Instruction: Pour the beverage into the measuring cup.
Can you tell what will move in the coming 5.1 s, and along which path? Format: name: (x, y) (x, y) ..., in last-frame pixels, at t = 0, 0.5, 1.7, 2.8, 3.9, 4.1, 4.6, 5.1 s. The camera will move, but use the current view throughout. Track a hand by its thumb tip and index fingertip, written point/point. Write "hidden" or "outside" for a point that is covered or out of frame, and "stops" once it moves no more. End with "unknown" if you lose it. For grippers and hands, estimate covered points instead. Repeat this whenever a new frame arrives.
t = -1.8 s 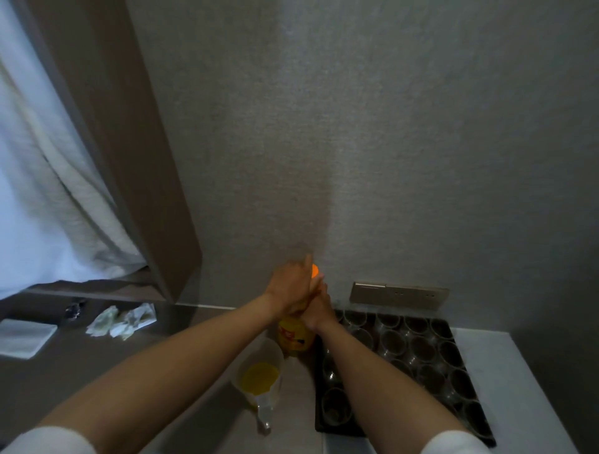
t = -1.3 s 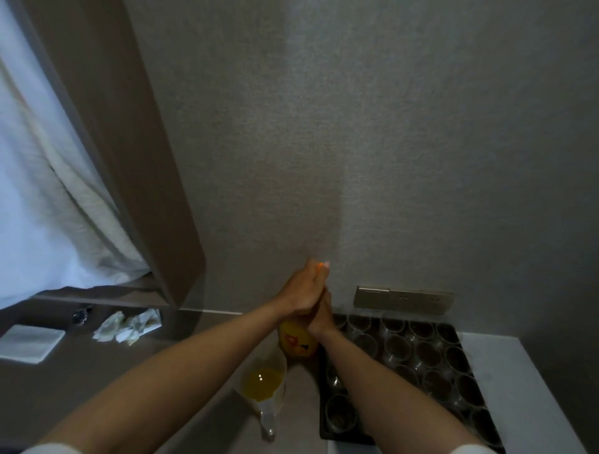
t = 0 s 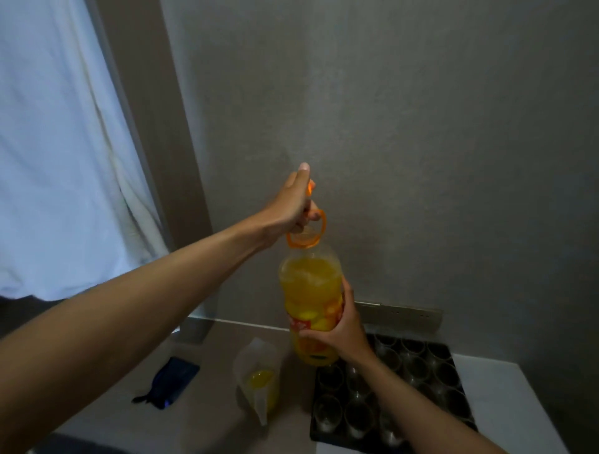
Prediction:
large orange juice bottle: (313, 300) (307, 332) (333, 347) (335, 358) stops
orange bottle cap: (310, 189) (299, 199) (258, 275) (260, 298) stops
left hand: (302, 163)/(311, 188) (290, 172)/(303, 202) (251, 262)/(259, 274) (257, 291)/(263, 299) (258, 286)/(264, 296) (256, 282)/(263, 296) (256, 284)/(262, 297) (258, 290)/(264, 301)
right hand: (299, 335)/(335, 275) (296, 360)/(316, 301) (327, 373)/(328, 309) (333, 383)/(326, 321) (334, 378)/(327, 318) stops

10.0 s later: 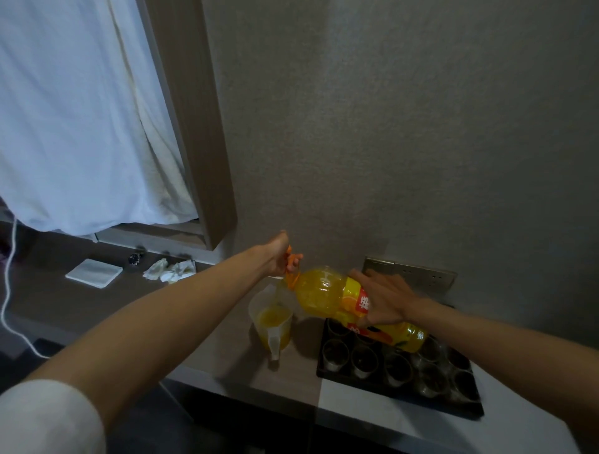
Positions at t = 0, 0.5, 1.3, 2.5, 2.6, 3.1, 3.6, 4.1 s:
large orange juice bottle: (354, 302) (352, 301) (350, 299) (352, 296) (352, 296) (352, 293) (352, 289) (349, 285)
left hand: (283, 240)/(288, 250) (281, 241)/(286, 250) (279, 234)/(286, 248) (280, 230)/(287, 244) stops
right hand: (353, 324)/(347, 270) (351, 324)/(345, 270) (349, 320)/(345, 267) (351, 317)/(345, 264) (351, 316)/(346, 263) (350, 313)/(344, 258) (351, 308)/(344, 257) (349, 305)/(341, 254)

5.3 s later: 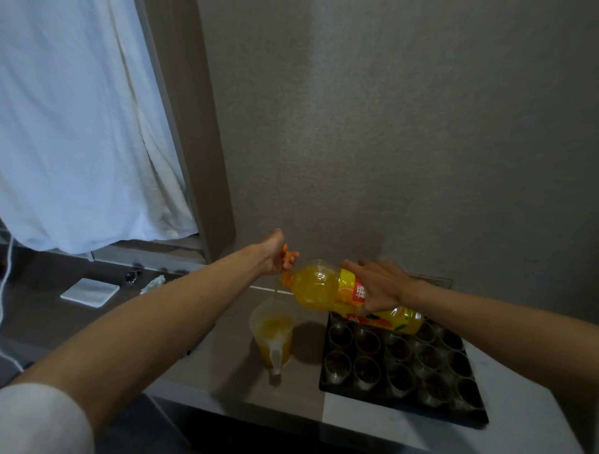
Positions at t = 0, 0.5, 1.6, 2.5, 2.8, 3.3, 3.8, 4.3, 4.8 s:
large orange juice bottle: (351, 293) (353, 294) (354, 297) (353, 298) (352, 299) (351, 299) (350, 300) (341, 300) (325, 287)
left hand: (278, 235)/(287, 250) (279, 237)/(287, 251) (280, 243)/(287, 253) (278, 241)/(287, 255) (277, 241)/(285, 255) (277, 242)/(284, 254) (273, 243)/(282, 256) (270, 231)/(278, 246) (280, 190)/(292, 213)
right hand: (352, 313)/(341, 261) (354, 313)/(343, 262) (356, 317)/(345, 267) (354, 318)/(343, 266) (352, 319)/(341, 266) (351, 319)/(341, 266) (348, 320)/(339, 268) (338, 320)/(334, 266) (317, 306)/(331, 256)

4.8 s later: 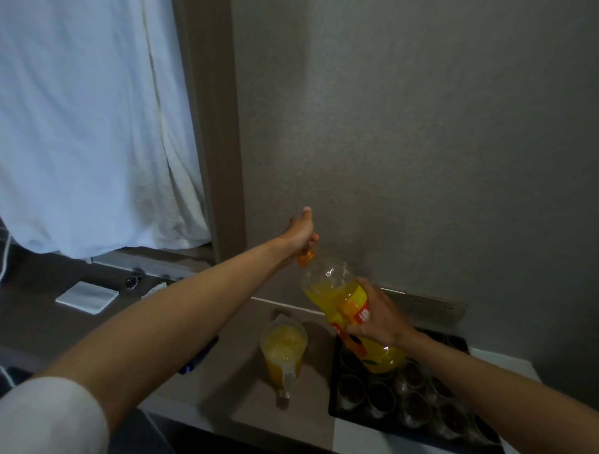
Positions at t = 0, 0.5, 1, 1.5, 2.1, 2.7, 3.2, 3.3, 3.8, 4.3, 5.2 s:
large orange juice bottle: (348, 312) (341, 282) (313, 288) (313, 300) (319, 304) (321, 306) (320, 306) (321, 307) (322, 307) (320, 312) (325, 308)
left hand: (305, 208)/(315, 232) (334, 177)/(342, 196) (325, 203)/(327, 219) (331, 230)/(330, 245) (342, 243)/(338, 257) (328, 266)/(329, 264) (337, 261)/(329, 255) (339, 262)/(330, 254) (329, 266)/(325, 263) (329, 273)/(323, 271) (280, 361)/(302, 325)
right hand: (339, 332)/(353, 278) (326, 304)/(353, 257) (303, 274)/(329, 238) (301, 294)/(323, 267) (309, 294)/(329, 278) (310, 295)/(329, 276) (308, 294)/(327, 273) (310, 293)/(329, 273) (308, 295)/(323, 272) (307, 300)/(326, 283) (295, 357)/(293, 375)

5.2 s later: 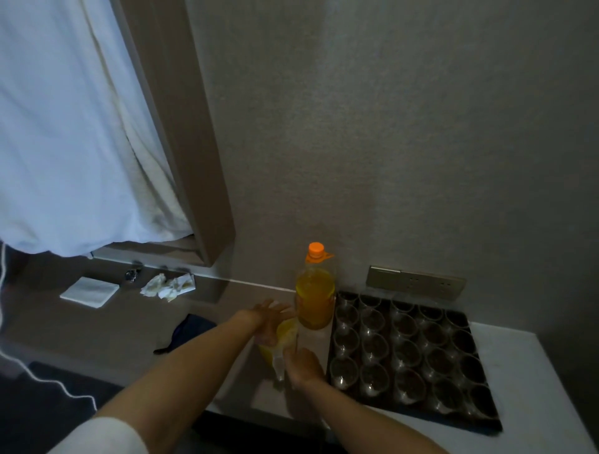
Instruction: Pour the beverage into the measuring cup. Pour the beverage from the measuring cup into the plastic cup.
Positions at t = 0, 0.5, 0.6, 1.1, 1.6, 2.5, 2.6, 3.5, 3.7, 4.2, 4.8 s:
clear measuring cup with handle: (279, 343) (283, 344) (285, 345) (286, 349) (287, 341) (395, 323) (406, 327) (418, 329) (414, 326) (412, 324) (428, 315)
small clear plastic cup: (343, 373) (343, 373) (343, 373) (343, 373) (343, 373) (343, 373) (343, 373) (342, 369) (341, 363) (345, 324) (366, 296)
left hand: (270, 346)/(293, 309) (271, 354)/(296, 307) (276, 357)/(297, 308) (267, 366)/(296, 313) (272, 354)/(293, 301) (387, 343)/(372, 270) (384, 353)/(359, 285) (351, 388)/(339, 365) (352, 381)/(338, 361) (358, 340)/(345, 311) (376, 311)/(364, 282)
right hand: (285, 341)/(286, 358) (286, 352)/(289, 356) (296, 350)/(297, 357) (302, 350)/(299, 366) (306, 335)/(304, 354) (434, 319)/(429, 330) (445, 322)/(442, 336) (462, 331)/(457, 342) (456, 328)/(448, 337) (457, 322)/(446, 332) (479, 295)/(478, 314)

